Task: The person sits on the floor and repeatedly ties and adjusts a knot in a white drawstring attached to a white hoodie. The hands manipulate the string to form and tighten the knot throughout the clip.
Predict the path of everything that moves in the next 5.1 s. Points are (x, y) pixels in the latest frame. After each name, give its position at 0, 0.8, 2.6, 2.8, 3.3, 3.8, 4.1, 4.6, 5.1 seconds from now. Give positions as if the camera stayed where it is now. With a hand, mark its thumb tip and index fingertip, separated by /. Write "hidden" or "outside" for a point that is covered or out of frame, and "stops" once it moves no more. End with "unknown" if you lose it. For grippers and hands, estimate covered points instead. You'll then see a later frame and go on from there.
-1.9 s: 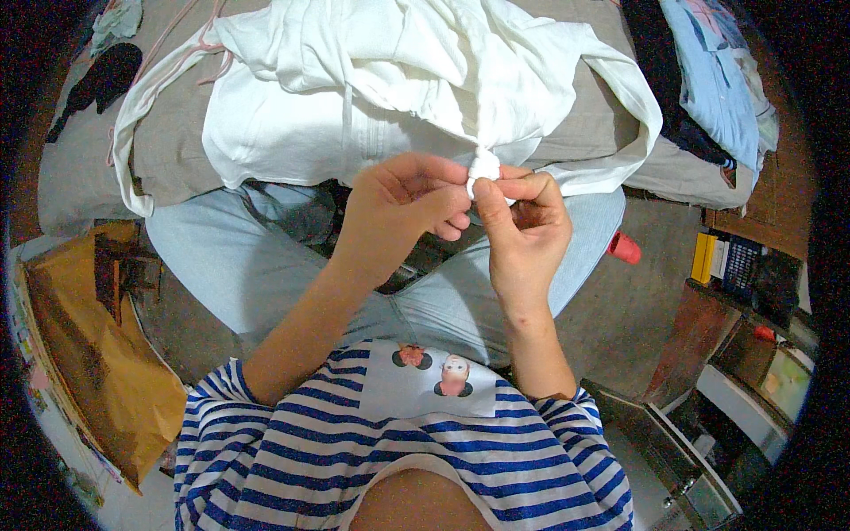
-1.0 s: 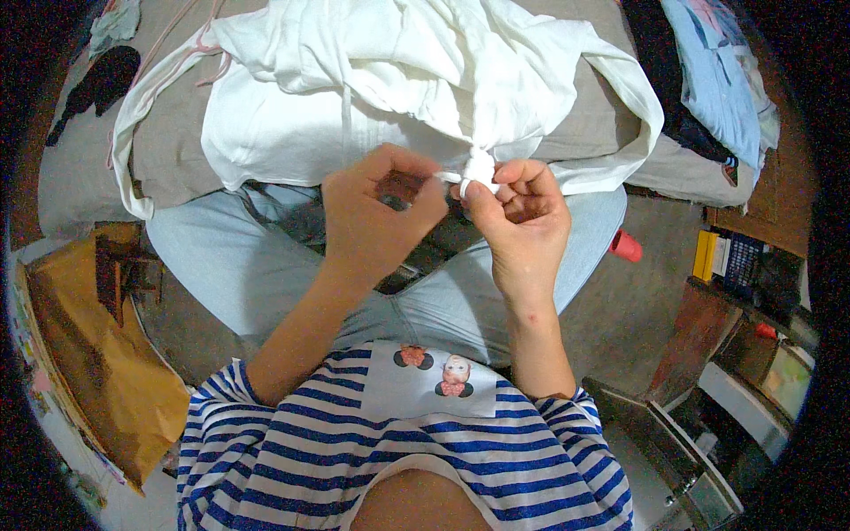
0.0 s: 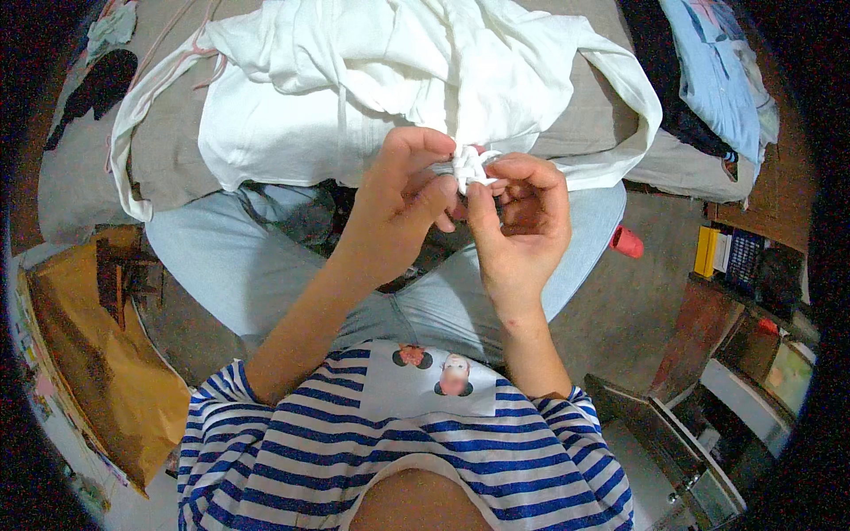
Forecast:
left hand: (455, 183)/(450, 152) (417, 191)/(408, 190) (444, 187)/(448, 162) (443, 187)/(448, 162) (445, 188)/(453, 165) (446, 176)/(439, 173) (451, 165)/(454, 174) (449, 164)/(448, 169) (447, 162)/(446, 159)
right hand: (477, 189)/(505, 165) (488, 205)/(529, 179) (475, 194)/(470, 199) (475, 198)/(469, 200) (477, 195)/(467, 201) (474, 201)/(471, 209) (479, 196)/(467, 198) (472, 194)/(464, 192) (468, 194)/(463, 194)

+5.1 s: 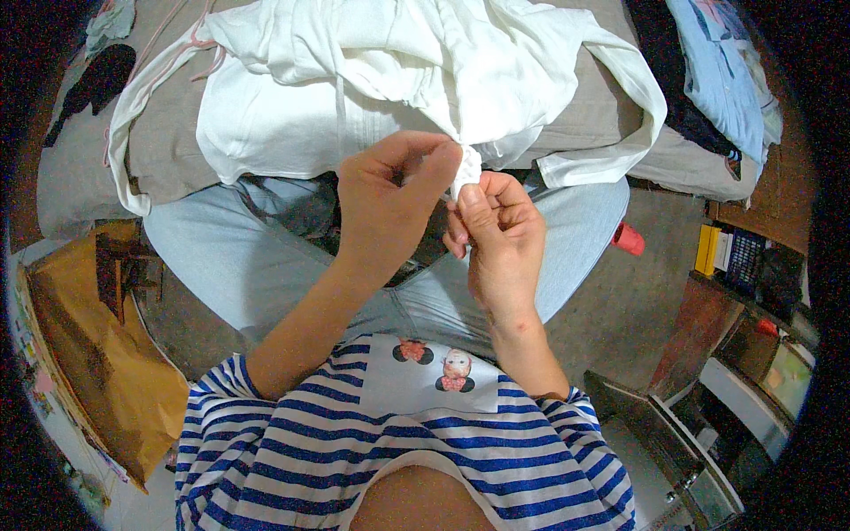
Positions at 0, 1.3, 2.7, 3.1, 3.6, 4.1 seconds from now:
knotted white hoodie drawstring: (467, 167) (465, 162) (462, 161) (460, 161) (452, 157) (450, 160)
left hand: (448, 154)/(447, 151) (362, 147)/(356, 129) (435, 187)/(428, 168) (452, 183)/(441, 164) (442, 172)/(429, 152) (441, 179)/(428, 157)

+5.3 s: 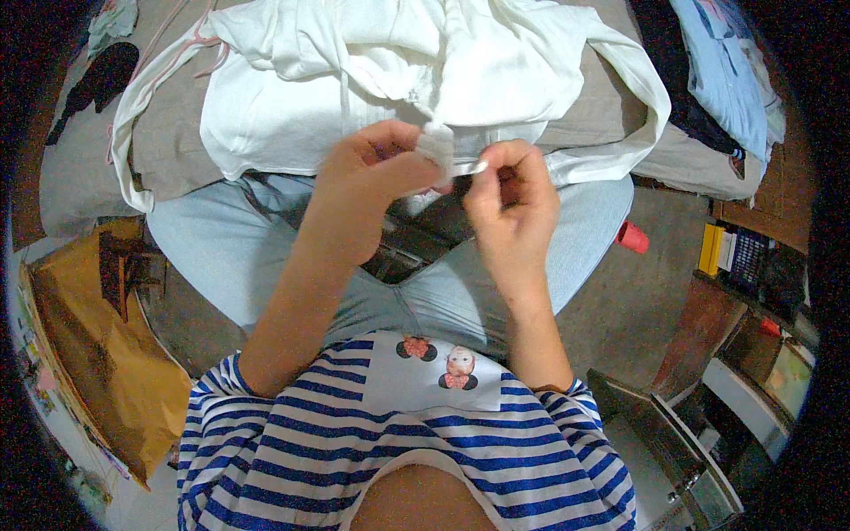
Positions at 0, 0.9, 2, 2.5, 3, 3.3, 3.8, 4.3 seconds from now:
knotted white hoodie drawstring: (437, 146) (455, 145) (455, 141) (446, 148) (440, 143) (440, 149) (434, 148) (433, 149)
left hand: (432, 164)/(436, 154) (438, 177)/(431, 154) (439, 172)/(430, 170) (424, 175)/(419, 166) (414, 157)/(413, 148) (407, 156)/(409, 147) (408, 162)/(403, 161) (412, 164)/(405, 162)
right hand: (482, 170)/(490, 167) (466, 156)/(457, 168) (459, 159)/(448, 155) (460, 163)/(451, 162) (452, 161)/(449, 165) (431, 170)/(441, 180) (435, 173)/(442, 181) (444, 173)/(439, 182)

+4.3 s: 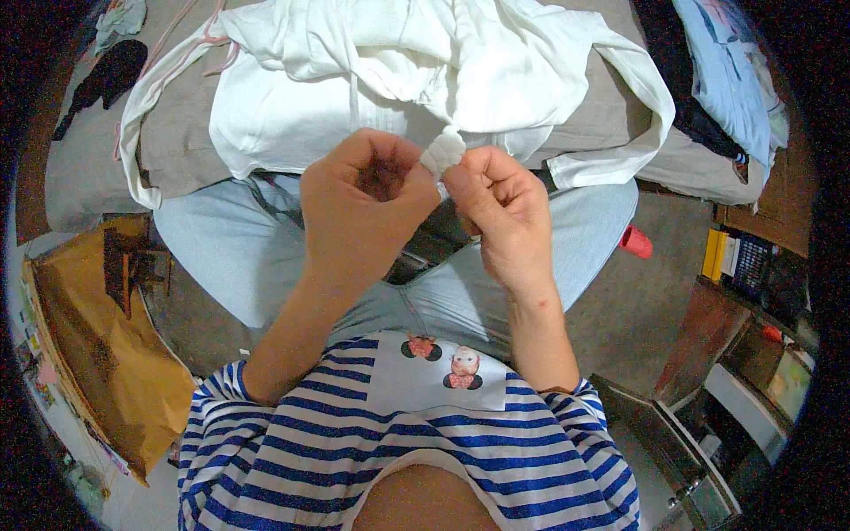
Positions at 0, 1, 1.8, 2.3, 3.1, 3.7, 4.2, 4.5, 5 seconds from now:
knotted white hoodie drawstring: (444, 153) (442, 149) (446, 148) (443, 153) (452, 155) (452, 148) (451, 156) (459, 161) (469, 164)
left hand: (423, 167)/(416, 165) (430, 176)/(433, 174) (417, 166)/(411, 166) (422, 169)/(417, 157) (425, 175)/(427, 160) (426, 175)/(426, 160) (421, 184)/(420, 167) (430, 183)/(431, 168) (439, 180)/(441, 168)
right hand: (454, 177)/(449, 185) (455, 166)/(450, 171) (505, 230)/(497, 222) (464, 202)/(471, 187) (456, 185)/(466, 196) (446, 179)/(442, 166) (446, 181)/(445, 183) (447, 186)/(439, 180) (456, 194)/(452, 186)

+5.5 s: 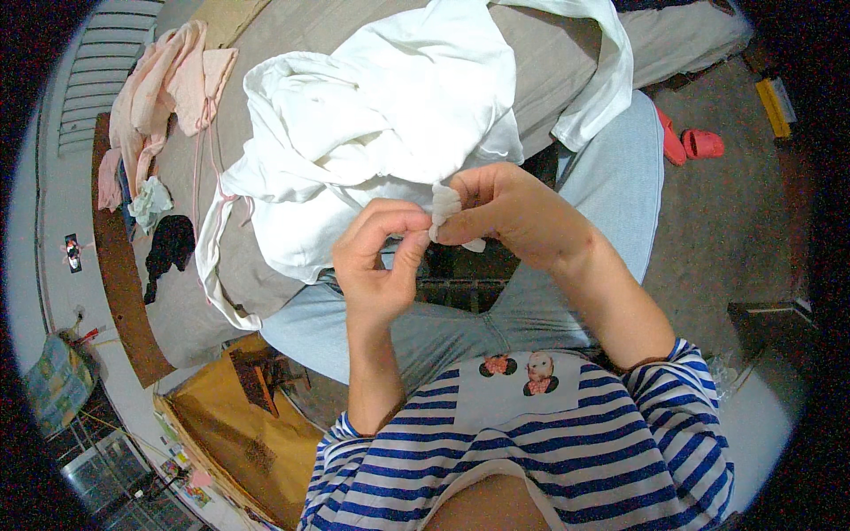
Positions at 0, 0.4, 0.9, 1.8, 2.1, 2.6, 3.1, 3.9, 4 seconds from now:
left hand: (424, 225)/(421, 221) (419, 220)/(416, 216) (374, 220)/(365, 193) (444, 223)/(439, 203) (443, 222)/(446, 209) (458, 227)/(453, 214) (463, 226)/(449, 219) (451, 233)/(440, 227) (449, 233)/(438, 227)
right hand: (448, 236)/(445, 228) (447, 231)/(446, 222) (443, 232)/(449, 231) (469, 228)/(464, 216) (474, 220)/(473, 212) (486, 217)/(485, 208) (483, 203)/(480, 196) (469, 205)/(463, 196) (469, 206)/(462, 197)

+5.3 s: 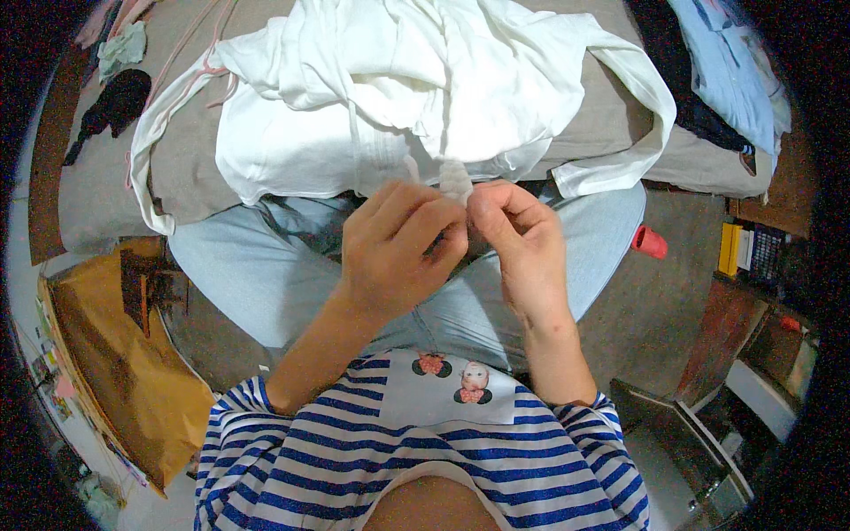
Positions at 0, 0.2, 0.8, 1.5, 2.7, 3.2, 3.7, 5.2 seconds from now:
knotted white hoodie drawstring: (456, 182) (457, 182) (472, 192) (476, 192) (480, 184) (482, 187) (480, 191) (463, 190)
left hand: (450, 223)/(452, 215) (450, 220)/(452, 214) (432, 199)/(431, 196) (459, 211)/(449, 200) (478, 206)/(463, 202) (480, 210)/(460, 199) (438, 200)/(425, 195) (454, 219)/(444, 206)
right hand: (475, 201)/(465, 204) (474, 206)/(469, 205) (481, 213)/(478, 218) (482, 217)/(481, 219) (486, 214)/(486, 218) (488, 212)/(487, 216) (489, 214)/(486, 216) (470, 223)/(470, 211)

